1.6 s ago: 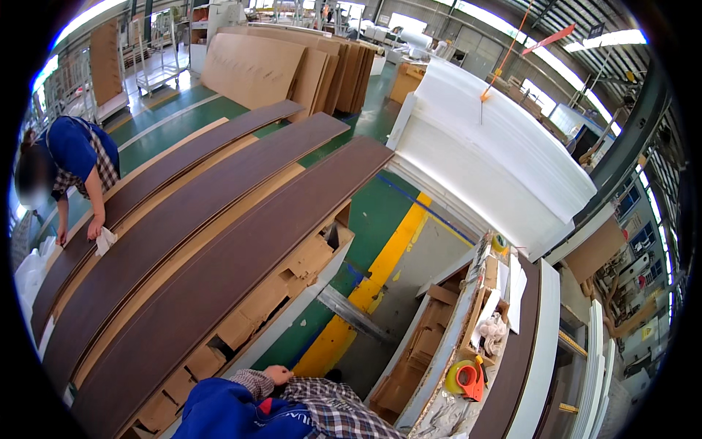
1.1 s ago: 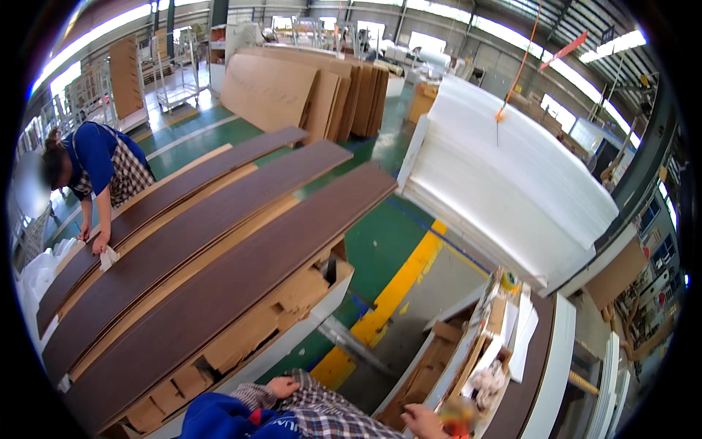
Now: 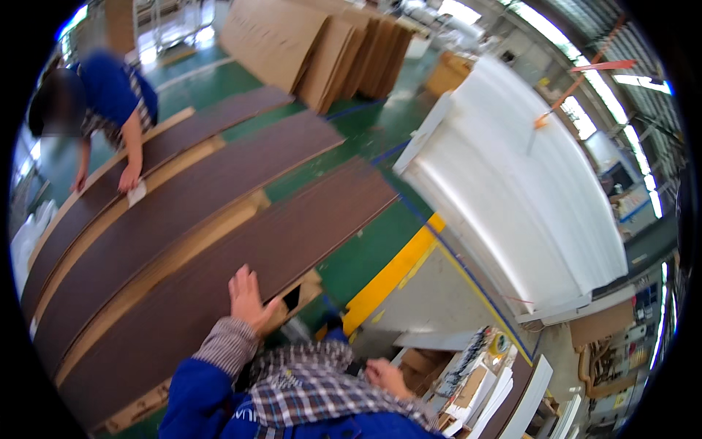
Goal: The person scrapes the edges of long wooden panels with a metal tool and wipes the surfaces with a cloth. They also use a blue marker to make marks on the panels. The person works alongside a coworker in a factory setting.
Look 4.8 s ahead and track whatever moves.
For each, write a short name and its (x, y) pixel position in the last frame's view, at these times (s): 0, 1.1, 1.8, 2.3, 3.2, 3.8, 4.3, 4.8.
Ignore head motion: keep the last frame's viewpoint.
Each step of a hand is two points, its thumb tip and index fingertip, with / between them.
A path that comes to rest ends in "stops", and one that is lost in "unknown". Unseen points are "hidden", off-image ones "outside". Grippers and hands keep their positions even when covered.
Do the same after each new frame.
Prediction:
small metal scraper blade: hidden (347, 239) (408, 187) (406, 187) (387, 190) (395, 191) (374, 197) (384, 194)
left hand: (276, 300)/(252, 273) (243, 253)/(226, 243) (225, 264)/(211, 251) (219, 263)/(206, 249) unknown
right hand: (367, 371)/(367, 364) (351, 248)/(348, 237) (406, 199)/(403, 192) (404, 197)/(403, 190) (389, 198)/(387, 191) (393, 199)/(391, 193) (384, 202)/(381, 195) (386, 201)/(384, 194)

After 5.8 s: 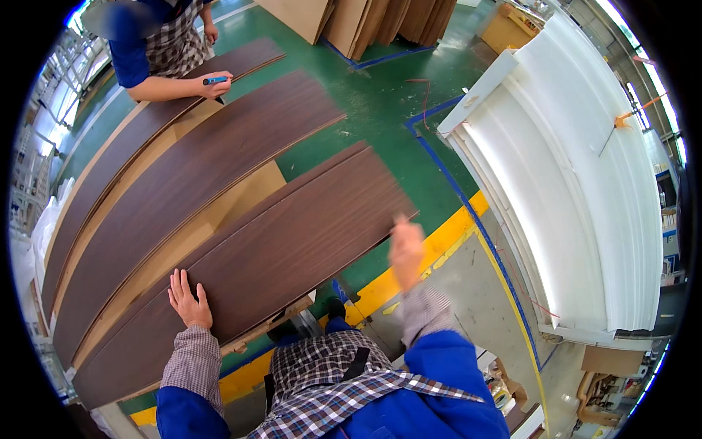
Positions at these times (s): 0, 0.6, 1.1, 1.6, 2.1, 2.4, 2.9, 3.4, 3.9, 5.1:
small metal scraper blade: (396, 217) (280, 301) (413, 188) (300, 256) (357, 205) (305, 236) (387, 184) (425, 167) (342, 206) (322, 188)
left hand: (196, 286)/(181, 270) (195, 284)/(179, 269) (198, 276)/(183, 259) (212, 246)/(196, 229) (247, 213)/(226, 199) (272, 191)/(256, 177) (231, 208)/(215, 198) (232, 209)/(220, 200) (227, 207)/(215, 199) (163, 226)/(151, 220)
right hand: (387, 237)/(386, 222) (304, 307)/(291, 291) (421, 203)/(418, 190) (325, 259)/(314, 245) (362, 217)/(361, 202) (329, 239)/(318, 223) (393, 193)/(391, 181) (425, 175)/(424, 170) (357, 217)/(350, 201) (325, 196)/(324, 192)

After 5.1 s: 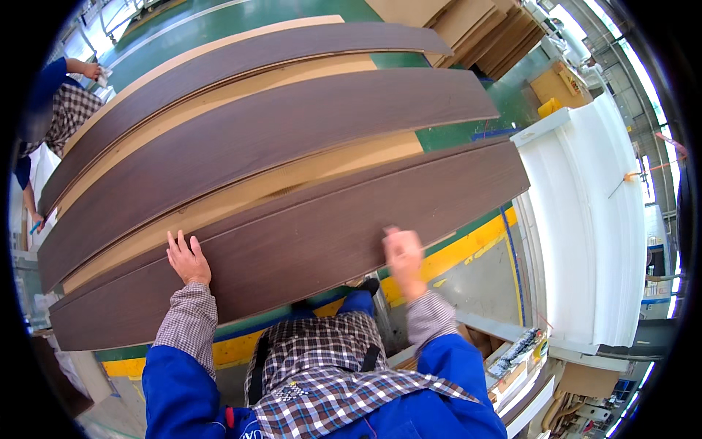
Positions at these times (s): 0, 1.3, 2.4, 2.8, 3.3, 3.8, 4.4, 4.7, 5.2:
small metal scraper blade: (387, 230) (417, 241) (310, 279) (439, 235) (269, 297) (405, 250) (241, 304) (369, 258) (180, 328)
left hand: (199, 237)/(184, 228) (188, 240)/(176, 235) (182, 237)/(172, 232) (182, 238)/(173, 233) (185, 238)/(175, 232) (197, 237)/(184, 231) (163, 269)/(152, 253) (137, 276)/(127, 266) (136, 277)/(127, 266)
right hand: (390, 241)/(389, 236) (417, 249)/(420, 242) (322, 289)/(320, 277) (435, 239)/(437, 236) (285, 309)/(279, 297) (398, 259)/(402, 251) (255, 312)/(250, 303) (367, 269)/(372, 262) (196, 330)/(188, 323)

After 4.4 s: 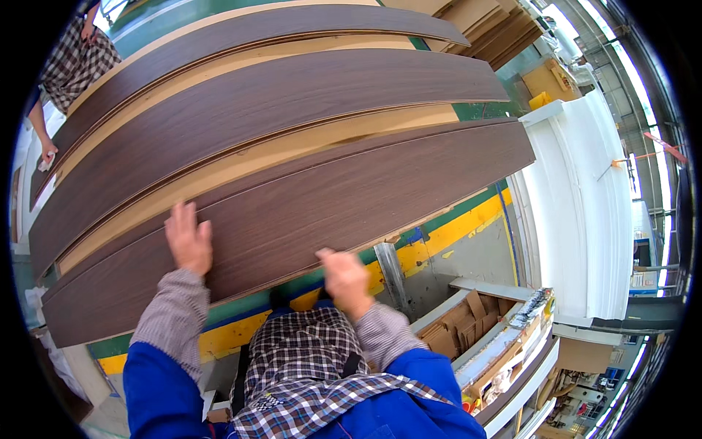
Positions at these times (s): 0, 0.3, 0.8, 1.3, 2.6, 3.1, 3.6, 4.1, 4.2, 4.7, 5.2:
small metal scraper blade: (319, 254) (441, 199) (235, 296) (340, 249) (158, 322) (199, 256) (238, 278) (135, 322) (121, 331) (189, 309) (123, 324)
left hand: (204, 225)/(190, 205) (157, 243)/(144, 231) (157, 243)/(143, 230) (171, 242)/(155, 231) (112, 268)/(103, 257) (118, 270)/(109, 258) (93, 271)/(86, 261) (91, 272)/(84, 262) (91, 272)/(84, 261) (96, 274)/(88, 263) (76, 290)/(69, 277)
right hand: (337, 260)/(331, 250) (440, 209)/(442, 203) (259, 296)/(248, 287) (344, 258)/(346, 250) (173, 327)/(164, 318) (205, 271)/(200, 259) (241, 292)/(241, 283) (146, 332)/(140, 321) (137, 339)/(128, 328) (191, 319)/(192, 311) (128, 334)/(126, 329)

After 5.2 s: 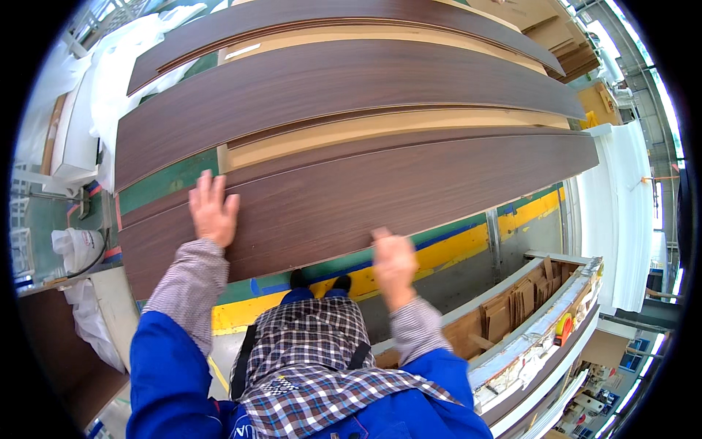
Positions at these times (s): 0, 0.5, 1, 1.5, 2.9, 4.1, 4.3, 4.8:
small metal scraper blade: (375, 233) (294, 255) (430, 226) (196, 275) (183, 285) (156, 290) (153, 291) (182, 286)
left hand: (234, 198)/(221, 178) (196, 208)/(181, 193) (201, 208)/(186, 194) (201, 221)/(192, 196) (169, 228)/(173, 209) unknown
right hand: (384, 244)/(383, 238) (301, 267)/(297, 256) (421, 236)/(425, 232) (213, 292)/(204, 277) (186, 294)/(183, 284) (148, 322)/(144, 316) (157, 306)/(152, 298) (181, 299)/(176, 288)

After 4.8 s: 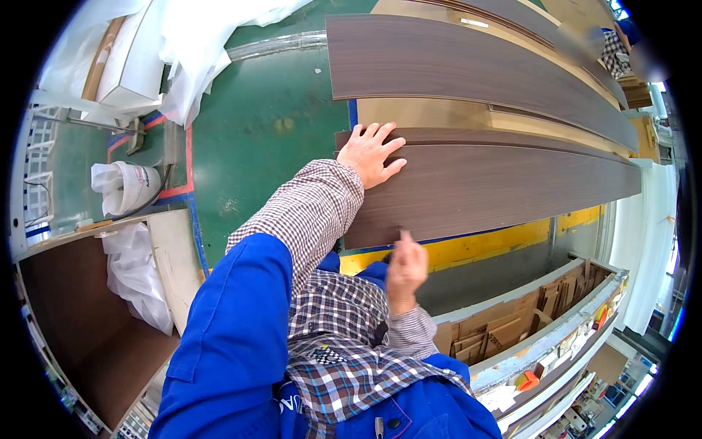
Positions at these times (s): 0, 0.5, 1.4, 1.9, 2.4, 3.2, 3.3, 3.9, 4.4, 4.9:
small metal scraper blade: (403, 232) (338, 251) (517, 275) (507, 160) (447, 140) (397, 147) (321, 156) (295, 156) (306, 152) (510, 140)
left hand: (401, 162)/(400, 139) (398, 167)/(399, 139) (498, 270)/(513, 250) (328, 170)/(291, 165) (369, 200)/(331, 189) (338, 203)/(331, 194) (339, 206)/(330, 195) (342, 207)/(335, 196) (345, 205)/(336, 196) (317, 206)/(311, 199)
right hand: (391, 248)/(396, 233) (344, 270)/(341, 257) (518, 272)/(517, 267) (512, 166)/(512, 155) (450, 150)/(448, 141) (401, 156)/(401, 148) (333, 169)/(329, 157) (314, 175)/(308, 158) (321, 174)/(317, 157) (508, 153)/(510, 144)

